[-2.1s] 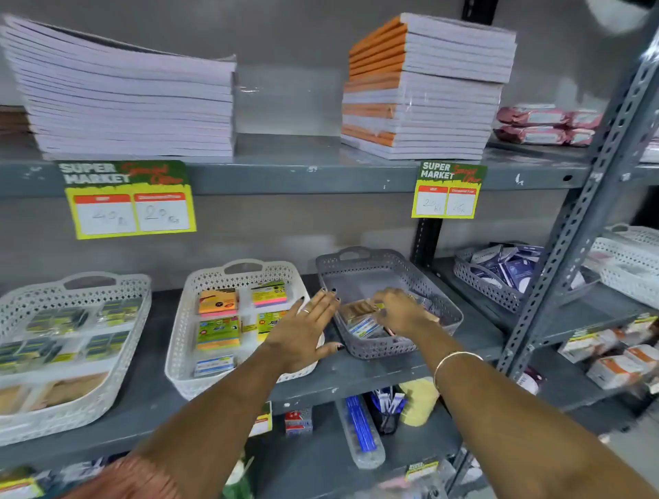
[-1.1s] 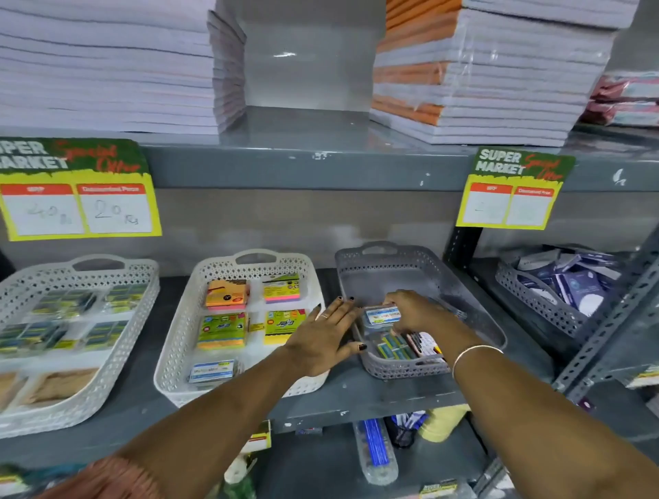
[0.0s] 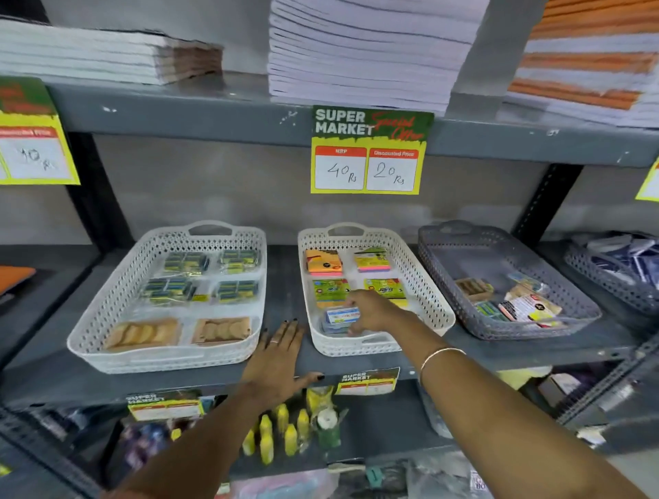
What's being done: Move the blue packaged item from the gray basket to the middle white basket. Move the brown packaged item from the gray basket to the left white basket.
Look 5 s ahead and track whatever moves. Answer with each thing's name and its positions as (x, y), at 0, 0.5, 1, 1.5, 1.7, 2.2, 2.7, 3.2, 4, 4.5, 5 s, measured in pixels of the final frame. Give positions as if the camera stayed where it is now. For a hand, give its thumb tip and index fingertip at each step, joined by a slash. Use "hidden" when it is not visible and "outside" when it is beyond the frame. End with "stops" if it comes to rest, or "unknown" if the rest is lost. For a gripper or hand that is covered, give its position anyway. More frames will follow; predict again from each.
clear pack of green and blue pieces: (488, 310) (488, 310) (488, 310) (481, 306) (478, 304) (472, 301) (410, 254) (221, 259) (224, 286) (231, 287) (231, 287)
left hand: (321, 370)/(300, 322) (321, 369)/(300, 319) (433, 327)/(424, 275) (485, 342)/(481, 302) (484, 342)/(477, 302) (483, 338)/(478, 295) (303, 284)/(290, 240) (86, 318)/(69, 288) (101, 352)/(92, 319) (72, 318)/(63, 300) (302, 278)/(297, 247)
right hand: (349, 331)/(347, 302) (336, 329)/(336, 297) (467, 265)/(467, 264) (481, 312)/(484, 299) (481, 310)/(485, 294) (475, 306)/(477, 293) (403, 257)/(415, 240) (224, 269)/(241, 240) (230, 303)/(223, 270) (232, 284)/(233, 246) (368, 267)/(371, 241)

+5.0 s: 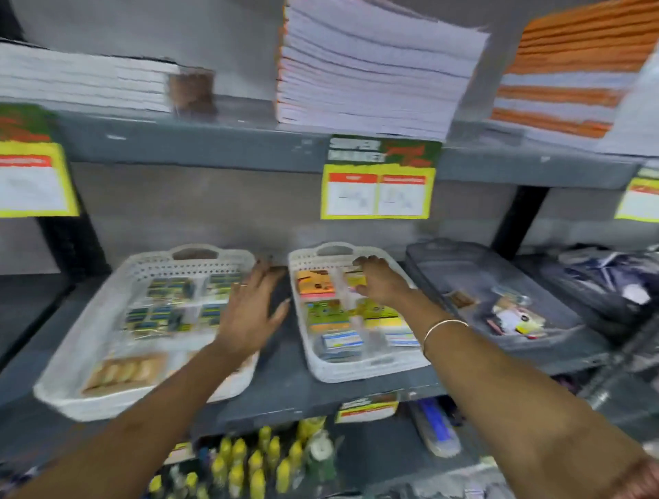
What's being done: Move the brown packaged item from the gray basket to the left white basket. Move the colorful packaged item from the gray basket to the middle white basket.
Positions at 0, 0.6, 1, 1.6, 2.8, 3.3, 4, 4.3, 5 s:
brown pack with round wooden pieces: (459, 299) (449, 304) (451, 303) (438, 266) (196, 357) (223, 352) stops
colorful sticky note pack with white label: (518, 322) (518, 322) (518, 322) (518, 322) (518, 322) (518, 322) (518, 322) (510, 322) (489, 308)
left hand: (296, 301)/(290, 270) (462, 351)/(454, 308) (461, 352)/(457, 310) (390, 319)/(378, 276) (160, 371)/(155, 339) (231, 331)/(213, 283) (460, 342)/(447, 303) (459, 343)/(445, 310) (443, 344)/(426, 300)
right hand: (360, 287)/(361, 261) (459, 309)/(449, 289) (453, 304)/(448, 287) (434, 267)/(430, 252) (201, 371)/(208, 335) (265, 313)/(270, 276) (494, 324)/(491, 298) (493, 333)/(487, 297) (465, 315)/(472, 289)

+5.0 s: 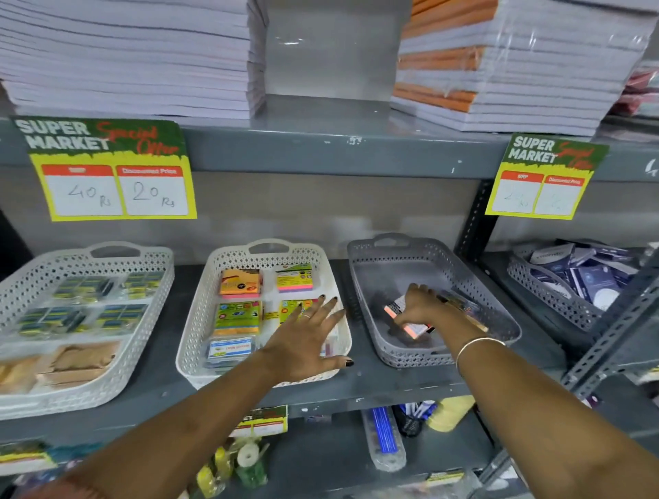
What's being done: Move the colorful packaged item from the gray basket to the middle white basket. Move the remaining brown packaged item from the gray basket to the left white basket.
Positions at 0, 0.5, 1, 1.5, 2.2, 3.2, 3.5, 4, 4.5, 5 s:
colorful sticky note pack with white label: (408, 316) (285, 292) (288, 316) (296, 313) stops
brown pack with round wooden pieces: (468, 317) (468, 317) (468, 317) (468, 317) hidden (425, 323) (387, 276) (166, 274) outside outside
left hand: (343, 356)/(337, 305) (234, 362)/(230, 314) (240, 358)/(232, 324) (256, 352)/(248, 307) (383, 371)/(386, 323) (377, 367)/(385, 323) (365, 357)/(367, 309) (106, 360)/(97, 314) outside outside
right hand: (394, 321)/(411, 292) (293, 310)/(291, 268) (295, 332)/(285, 289) (307, 292)/(307, 266) (442, 316)/(456, 292) (423, 320)/(437, 293) (387, 282)/(401, 250) (173, 288)/(187, 253) outside/(10, 310) outside/(3, 300)

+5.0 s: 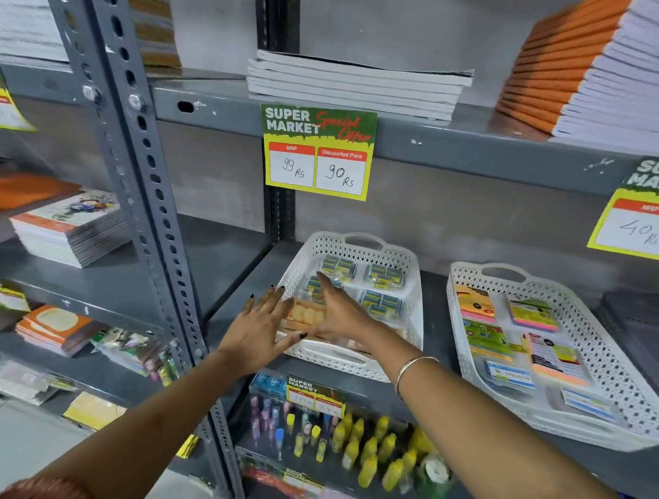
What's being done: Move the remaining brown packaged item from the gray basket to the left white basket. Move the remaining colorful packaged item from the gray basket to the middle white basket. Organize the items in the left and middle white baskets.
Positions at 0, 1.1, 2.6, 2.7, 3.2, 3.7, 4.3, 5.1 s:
colorful sticky note pack with white label: (556, 358) (556, 358) (556, 358) (556, 358) (556, 358) (556, 358) (551, 354) (541, 352)
small clear box with blue label: hidden outside (584, 375) (579, 390) (574, 392) (579, 393) (598, 398) (598, 398)
left hand: (305, 331)/(292, 290) outside (602, 420)/(549, 352) (606, 428)/(541, 356) (603, 421)/(535, 361) (510, 394)/(504, 361) (505, 336)/(494, 306) (487, 358)/(486, 309)
right hand: (311, 332)/(320, 268) outside (594, 393)/(582, 365) (588, 408)/(576, 378) (578, 407)/(565, 379) (584, 410)/(559, 373) (558, 351)/(555, 322) (549, 379)/(528, 332)

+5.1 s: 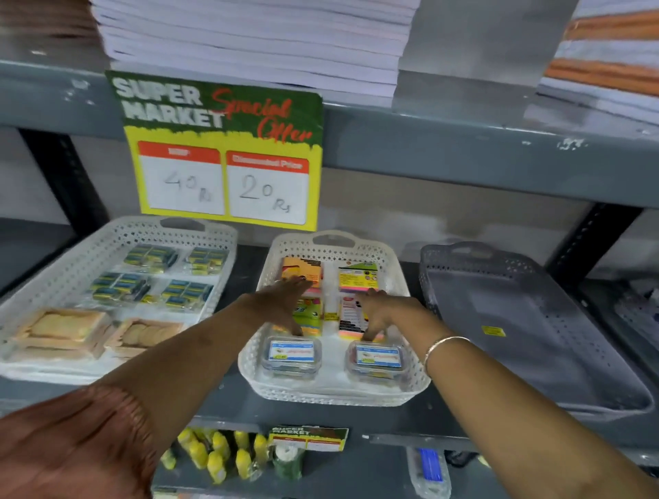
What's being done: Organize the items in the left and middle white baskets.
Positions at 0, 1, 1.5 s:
brown pack with round wooden pieces: (144, 335) (144, 331) (191, 336)
brown pack with round wooden pieces: (63, 327) (108, 323) (99, 329)
left hand: (302, 333)/(310, 281) (77, 343)/(109, 298) (117, 301)/(132, 255)
right hand: (362, 342)/(355, 297) (132, 349)/(148, 316) (181, 312)/(196, 274)

